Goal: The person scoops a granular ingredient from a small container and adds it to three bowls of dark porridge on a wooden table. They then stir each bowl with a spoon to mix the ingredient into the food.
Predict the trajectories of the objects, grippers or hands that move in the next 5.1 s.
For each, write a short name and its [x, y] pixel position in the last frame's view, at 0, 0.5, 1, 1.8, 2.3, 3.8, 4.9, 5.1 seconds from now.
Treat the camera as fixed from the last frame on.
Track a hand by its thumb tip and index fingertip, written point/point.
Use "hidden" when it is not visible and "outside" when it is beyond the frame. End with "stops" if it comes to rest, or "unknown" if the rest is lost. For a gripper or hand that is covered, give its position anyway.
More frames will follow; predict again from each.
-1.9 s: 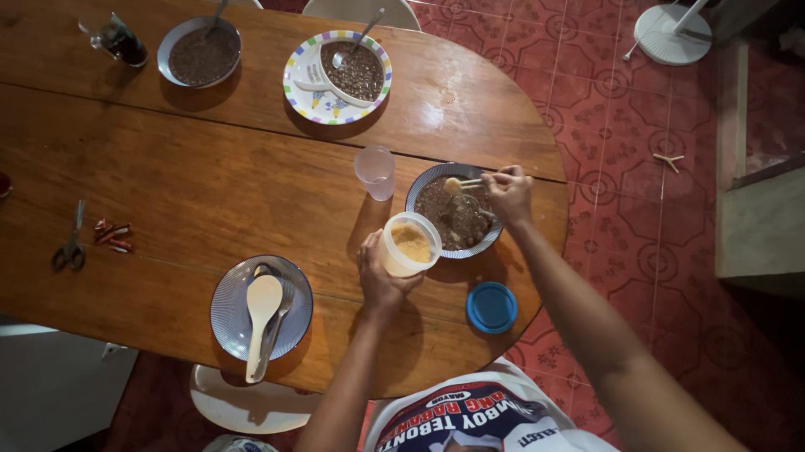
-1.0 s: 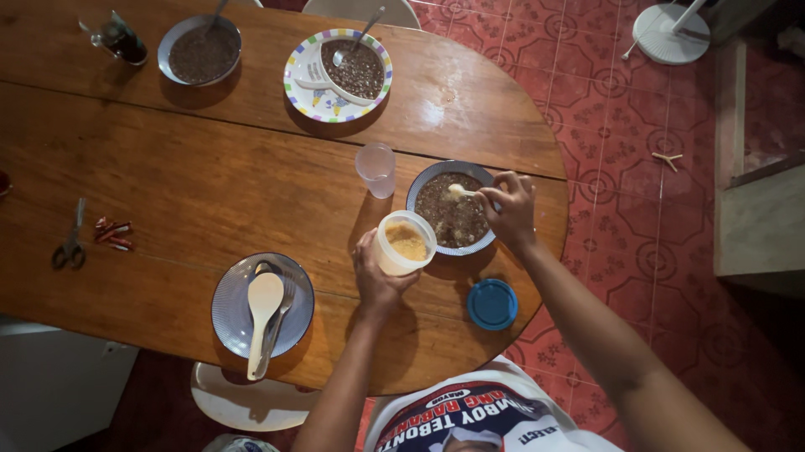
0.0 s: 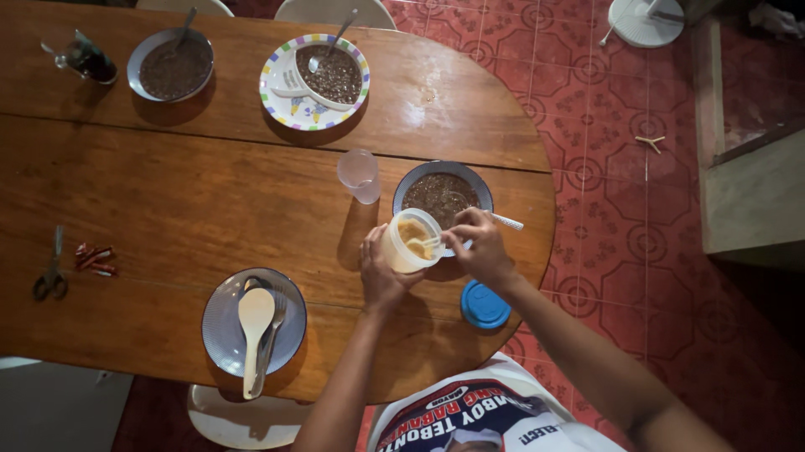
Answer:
small plastic container of golden granules: [413, 241] [406, 241] [407, 242] [400, 244] [404, 247] [387, 251] stops
small white plastic scoop: [430, 242] [479, 215] [487, 207] [454, 208] [427, 233] [397, 255] stops
metal spoon: [501, 218] [501, 218] [501, 218] [501, 218] [501, 218] [471, 223] [469, 226] [482, 207]
left hand: [426, 269]/[383, 224] [422, 265]/[378, 226] [422, 265]/[377, 227] [417, 267]/[372, 232] stops
right hand: [444, 236]/[446, 235] [505, 208]/[501, 211] [506, 202]/[508, 205] [462, 216]/[465, 211] [454, 222]/[453, 222] [490, 226]/[489, 227] [492, 228]/[490, 228] [506, 218]/[505, 217]

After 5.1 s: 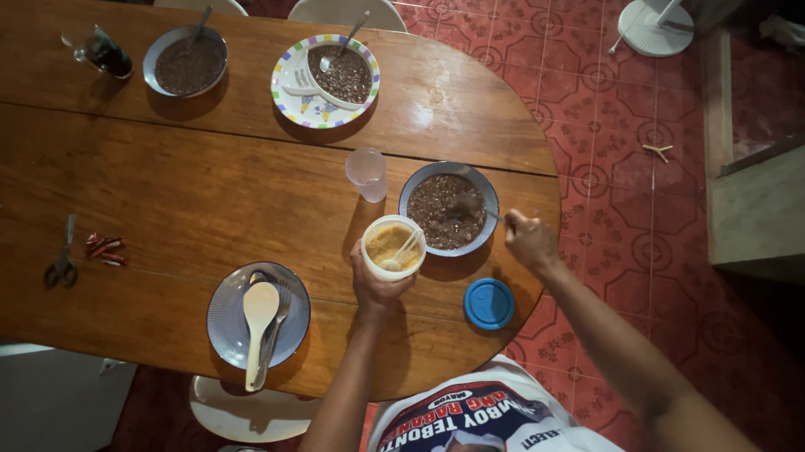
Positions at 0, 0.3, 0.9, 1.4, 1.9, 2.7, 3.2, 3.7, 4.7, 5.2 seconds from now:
metal spoon: [485, 211] [475, 230] [472, 236] [469, 228] [470, 229] [470, 213] [458, 212] [466, 209] [480, 192] [479, 202]
right hand: [508, 223]/[507, 223] [497, 237]/[497, 237] [492, 243]/[488, 241] [488, 237]/[485, 236] [487, 234]/[484, 236] [487, 219]/[486, 220] [478, 216]/[474, 212] [480, 209]/[477, 207] [496, 199]/[492, 199] [498, 210]/[496, 212]

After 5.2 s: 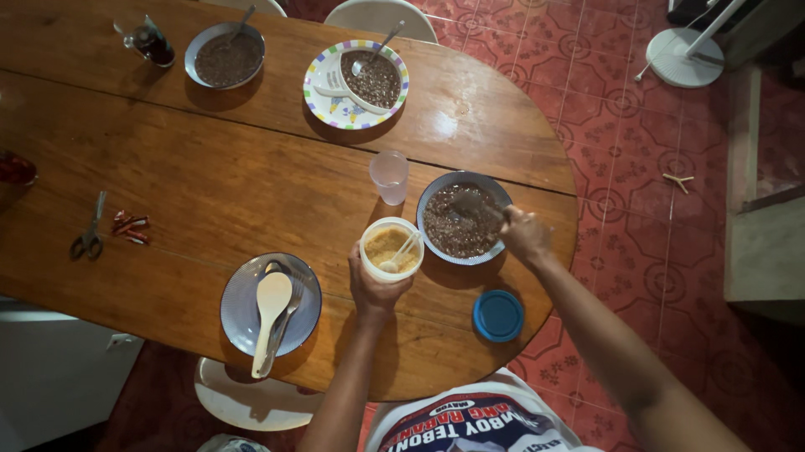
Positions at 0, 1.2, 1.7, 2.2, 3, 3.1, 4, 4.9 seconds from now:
metal spoon: [487, 210] [494, 217] [491, 221] [490, 242] [489, 224] [477, 232] [470, 226] [479, 206]
right hand: [505, 219]/[503, 221] [508, 227]/[507, 227] [514, 232]/[512, 233] [513, 249]/[508, 248] [500, 229]/[501, 229] [491, 236]/[492, 234] [487, 232]/[484, 233] [494, 213]/[490, 211]

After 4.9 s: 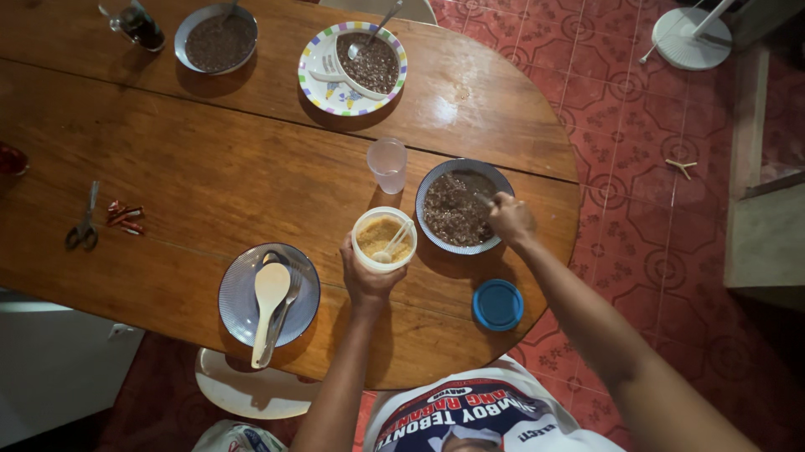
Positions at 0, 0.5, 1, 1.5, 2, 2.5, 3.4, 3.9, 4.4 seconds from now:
small plastic container of golden granules: [384, 240] [383, 241] [383, 241] [387, 241] [390, 241] [393, 242] [392, 243] [389, 250] [389, 259]
small white plastic scoop: [392, 245] [392, 246] [392, 247] [396, 245] [400, 245] [403, 247] [402, 248] [399, 254] [400, 264]
metal spoon: [481, 197] [490, 193] [488, 199] [490, 210] [488, 230] [482, 244] [501, 225] [497, 211] [484, 222]
left hand: [409, 261]/[361, 230] [408, 264]/[358, 231] [406, 264]/[360, 230] [411, 263]/[362, 228] [416, 264]/[371, 228] [418, 263]/[369, 229] [416, 264]/[369, 229] [413, 271]/[363, 238] [417, 278]/[366, 246]
right hand: [496, 204]/[492, 203] [504, 205]/[502, 204] [504, 213]/[502, 213] [510, 220]/[504, 220] [509, 233]/[503, 231] [502, 252]/[501, 252] [515, 233]/[513, 233] [513, 222]/[512, 223] [497, 227]/[492, 223]

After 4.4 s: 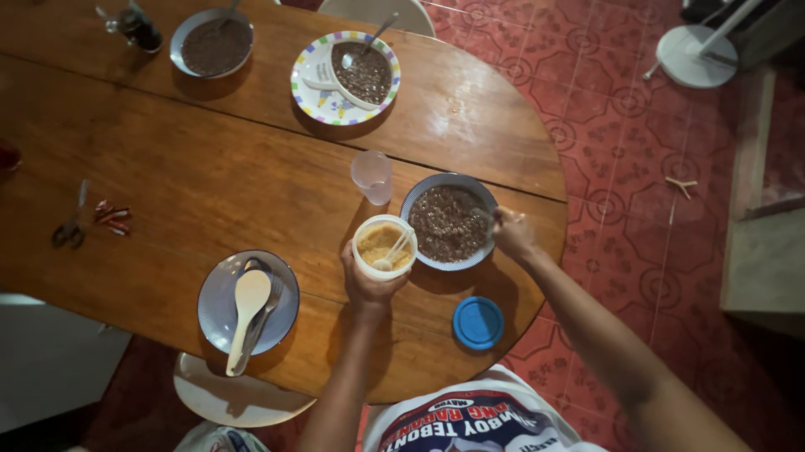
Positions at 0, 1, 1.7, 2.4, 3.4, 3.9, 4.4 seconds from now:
small plastic container of golden granules: [384, 247] [372, 277] [381, 277] [384, 286] [383, 296] [386, 303] [452, 256]
small white plastic scoop: [394, 252] [382, 281] [390, 281] [393, 290] [394, 299] [398, 304] [462, 253]
metal spoon: [483, 215] [464, 215] [477, 224] [480, 233] [491, 226] [469, 218] [471, 241]
left hand: [411, 267]/[361, 234] [399, 297]/[345, 269] [409, 297]/[354, 268] [409, 309]/[356, 277] [410, 317]/[357, 287] [418, 322]/[369, 294] [485, 258]/[429, 252]
right hand: [496, 220]/[491, 216] [477, 214]/[477, 208] [493, 227]/[488, 223] [500, 238]/[498, 235] [509, 232]/[503, 229] [483, 211]/[486, 201] [507, 191]/[495, 177]

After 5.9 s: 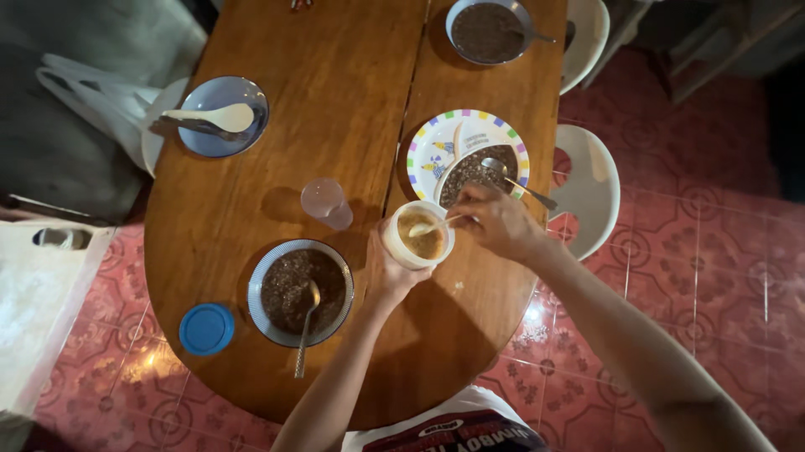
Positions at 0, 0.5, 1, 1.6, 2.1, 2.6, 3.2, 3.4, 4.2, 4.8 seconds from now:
small plastic container of golden granules: [418, 236] [420, 227] [426, 221] [433, 227] [416, 225] [418, 223] [426, 221] [424, 221] [447, 212] [467, 213]
small white plastic scoop: [434, 226] [444, 213] [438, 228] [450, 224] [485, 183] [494, 165] [505, 167] [496, 178] [493, 191] [478, 222]
left hand: [433, 263]/[400, 217] [435, 254]/[397, 208] [437, 249]/[402, 202] [445, 256]/[409, 208] [433, 252]/[394, 210] [434, 249]/[395, 207] [442, 249]/[405, 205] [441, 247]/[405, 204] [458, 243]/[427, 193] [472, 245]/[444, 190]
right hand: [453, 226]/[449, 216] [451, 212]/[452, 205] [444, 229]/[445, 227] [473, 207]/[472, 220] [505, 177]/[505, 182] [514, 160]/[517, 166] [520, 167]/[523, 167] [510, 182]/[512, 180] [523, 190]/[522, 184] [492, 219]/[494, 221]

